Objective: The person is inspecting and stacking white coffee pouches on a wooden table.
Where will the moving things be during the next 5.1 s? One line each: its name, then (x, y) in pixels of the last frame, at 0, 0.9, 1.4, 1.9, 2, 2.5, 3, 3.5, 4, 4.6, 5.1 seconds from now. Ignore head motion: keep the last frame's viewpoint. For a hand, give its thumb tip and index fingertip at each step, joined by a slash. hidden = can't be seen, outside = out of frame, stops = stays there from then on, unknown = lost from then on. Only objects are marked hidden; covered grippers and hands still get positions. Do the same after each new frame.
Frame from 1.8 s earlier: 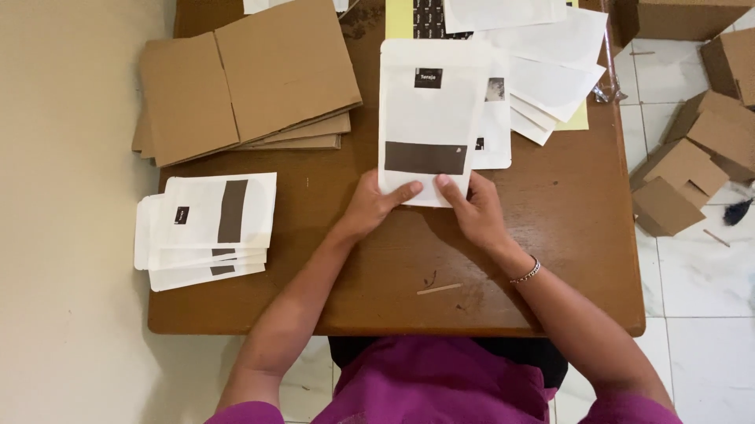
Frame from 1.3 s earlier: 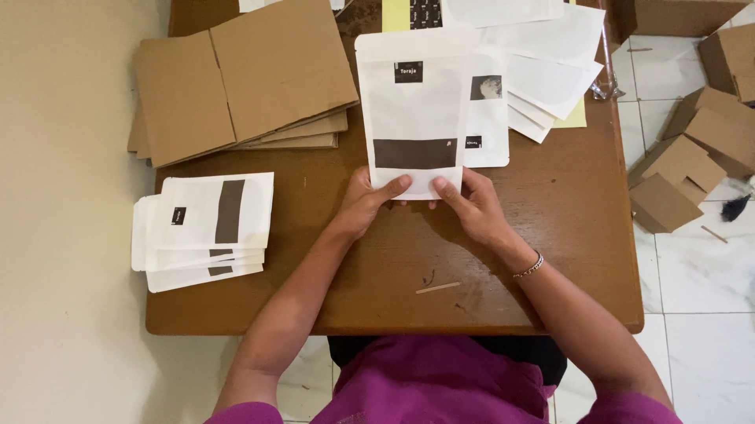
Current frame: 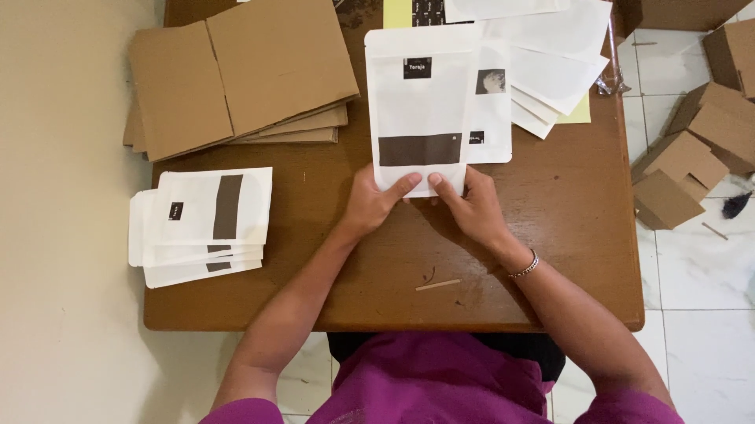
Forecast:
white coffee pouch with black label and window: (421, 113) (428, 115) (425, 112) (425, 108) (426, 107) (432, 101) (428, 104) (430, 104) (429, 104) (413, 125) (397, 156)
left hand: (418, 181)/(412, 179) (418, 177)/(404, 183) (416, 175)/(410, 182) (403, 166)/(410, 186) (402, 163)/(411, 185) (403, 164)/(412, 175) (414, 174)/(406, 180) (418, 180)/(406, 183) (414, 179)/(405, 180) (395, 158)/(396, 140) (364, 142)/(381, 137)
right hand: (430, 176)/(439, 193) (428, 176)/(433, 195) (426, 186)/(429, 197) (436, 174)/(428, 190) (440, 171)/(428, 187) (456, 163)/(432, 172) (437, 169)/(440, 185) (430, 174)/(437, 196) (429, 175)/(436, 191) (433, 177)/(443, 185) (425, 192)/(432, 198)

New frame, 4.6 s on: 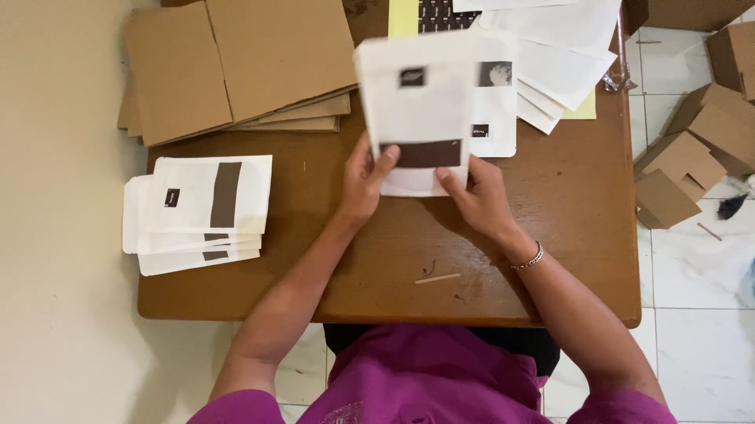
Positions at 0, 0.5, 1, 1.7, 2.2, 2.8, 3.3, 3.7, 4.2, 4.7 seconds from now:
white coffee pouch with black label and window: (419, 115) (401, 147) (407, 177) (415, 208) stops
left hand: (401, 149)/(402, 131) (370, 132)/(386, 127) (373, 137)/(388, 142) (391, 152)/(390, 183) (398, 152)/(393, 180) (398, 153)/(390, 184) (392, 152)/(384, 185) (402, 156)/(389, 187) (391, 151)/(385, 182) (389, 152)/(381, 185)
right hand: (438, 169)/(447, 178) (428, 184)/(435, 191) (436, 175)/(438, 184) (459, 165)/(457, 197) (452, 167)/(453, 197) (445, 169)/(452, 195) (445, 165)/(453, 192) (443, 163)/(451, 190) (455, 158)/(461, 190) (467, 164)/(462, 198)

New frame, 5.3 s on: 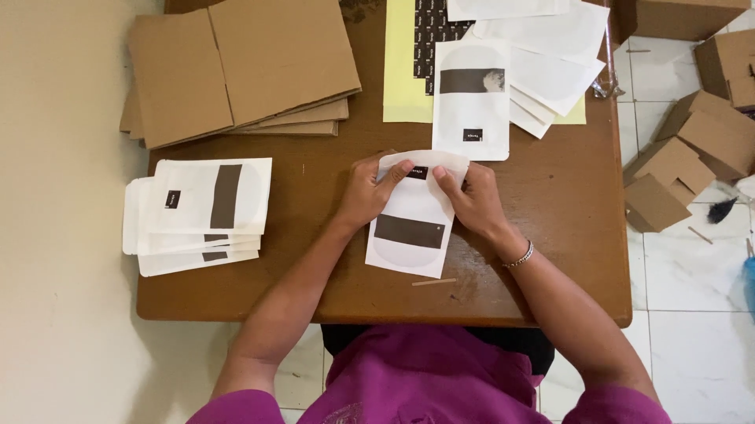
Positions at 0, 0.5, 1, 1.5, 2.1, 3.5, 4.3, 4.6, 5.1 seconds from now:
white coffee pouch with black label and window: (413, 212) (412, 213) (410, 217) (409, 201) (407, 196) (421, 213) (420, 209) (403, 189) (403, 139)
left hand: (413, 159)/(399, 187) (396, 154)/(398, 181) (391, 160)/(398, 177) (383, 155)/(391, 164) (379, 151)/(388, 161) (399, 160)/(395, 185) (392, 146)/(404, 153) (366, 130)/(382, 136) (376, 136)/(382, 126)
right hand: (435, 166)/(449, 191) (437, 173)/(449, 194) (445, 178)/(440, 188) (462, 167)/(450, 182) (452, 160)/(440, 163) (436, 164)/(444, 180) (446, 160)/(448, 184) (441, 166)/(442, 191) (426, 178)/(424, 165)

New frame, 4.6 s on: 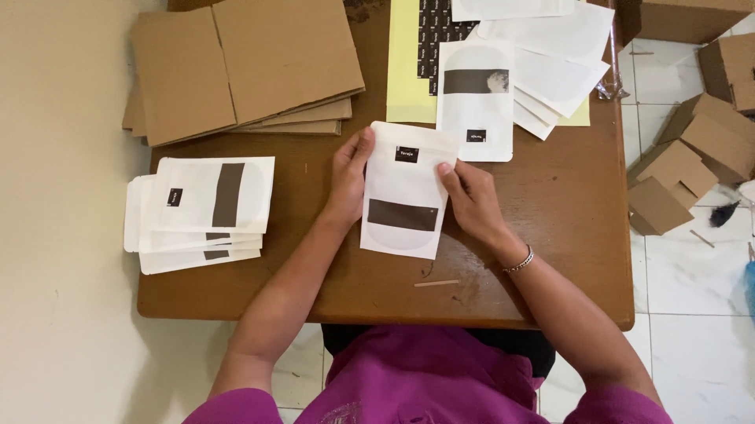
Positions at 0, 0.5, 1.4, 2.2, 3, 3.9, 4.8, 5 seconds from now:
white coffee pouch with black label and window: (406, 190) (407, 139) (393, 96) (221, 161) (213, 172) stops
white coffee pouch with black label and window: (475, 100) (475, 100) (475, 100) (475, 100) (472, 101) (418, 182) (415, 91) (410, 119)
left hand: (370, 130)/(386, 136) (380, 136)/(386, 126) (420, 164)/(414, 172) (247, 153)/(255, 141) (409, 160)/(411, 140) (413, 160)/(412, 134) (330, 122)/(328, 111) (324, 123)/(322, 113)
right hand: (444, 167)/(445, 191) (429, 179)/(428, 166) (450, 161)/(442, 165) (450, 155)/(430, 158) (472, 141)/(475, 128) (462, 160)/(481, 114) (486, 135)/(482, 138) (484, 137)/(477, 135)

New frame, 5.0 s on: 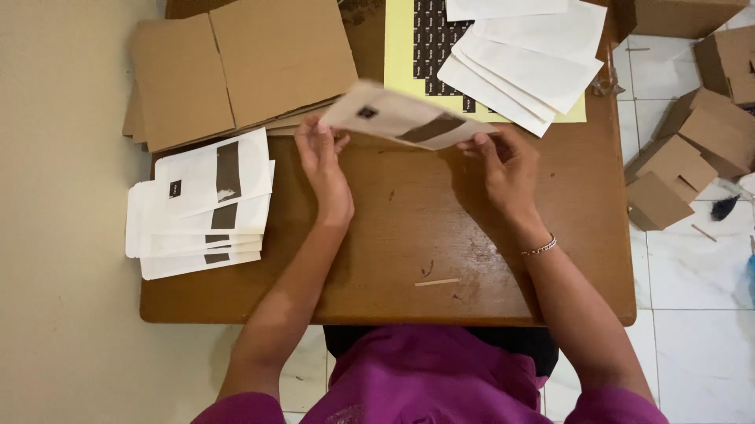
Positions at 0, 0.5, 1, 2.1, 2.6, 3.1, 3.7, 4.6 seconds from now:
white coffee pouch with black label and window: (405, 119) (412, 103) (401, 118) (397, 114) (440, 136) (443, 147) (425, 161) (414, 205)
left hand: (320, 126)/(318, 115) (309, 127)/(320, 117) (302, 129)/(320, 116) (365, 140)/(368, 129) (392, 148)/(389, 127) (409, 171)/(412, 156) (410, 166)/(408, 161) (400, 153)/(402, 177)
right hand: (479, 135)/(472, 134) (484, 133)/(477, 132) (475, 140)/(469, 139) (443, 159)/(447, 148) (446, 153)/(450, 150) (438, 165)/(452, 158) (432, 178)/(441, 151) (446, 161)/(443, 168)

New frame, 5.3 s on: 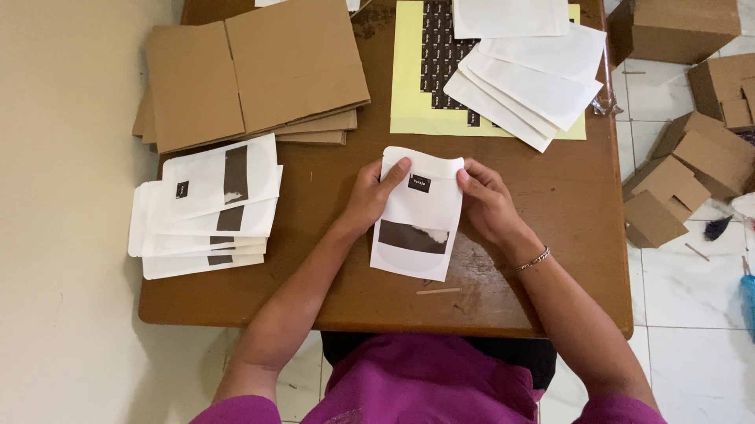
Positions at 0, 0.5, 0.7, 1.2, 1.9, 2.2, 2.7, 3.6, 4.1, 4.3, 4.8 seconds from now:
left hand: (410, 157)/(411, 178) (404, 155)/(405, 179) (416, 159)/(414, 183) (417, 161)/(414, 184) (402, 157)/(404, 177) (392, 155)/(400, 172) (399, 156)/(412, 173) (396, 151)/(417, 162) (398, 155)/(409, 163) (399, 153)/(415, 162) (408, 161)/(420, 158)
right hand: (460, 172)/(448, 176) (461, 164)/(443, 158) (450, 172)/(442, 168) (438, 169)/(434, 183) (436, 171)/(438, 186) (444, 166)/(445, 181) (435, 173)/(442, 192) (448, 172)/(455, 196) stops

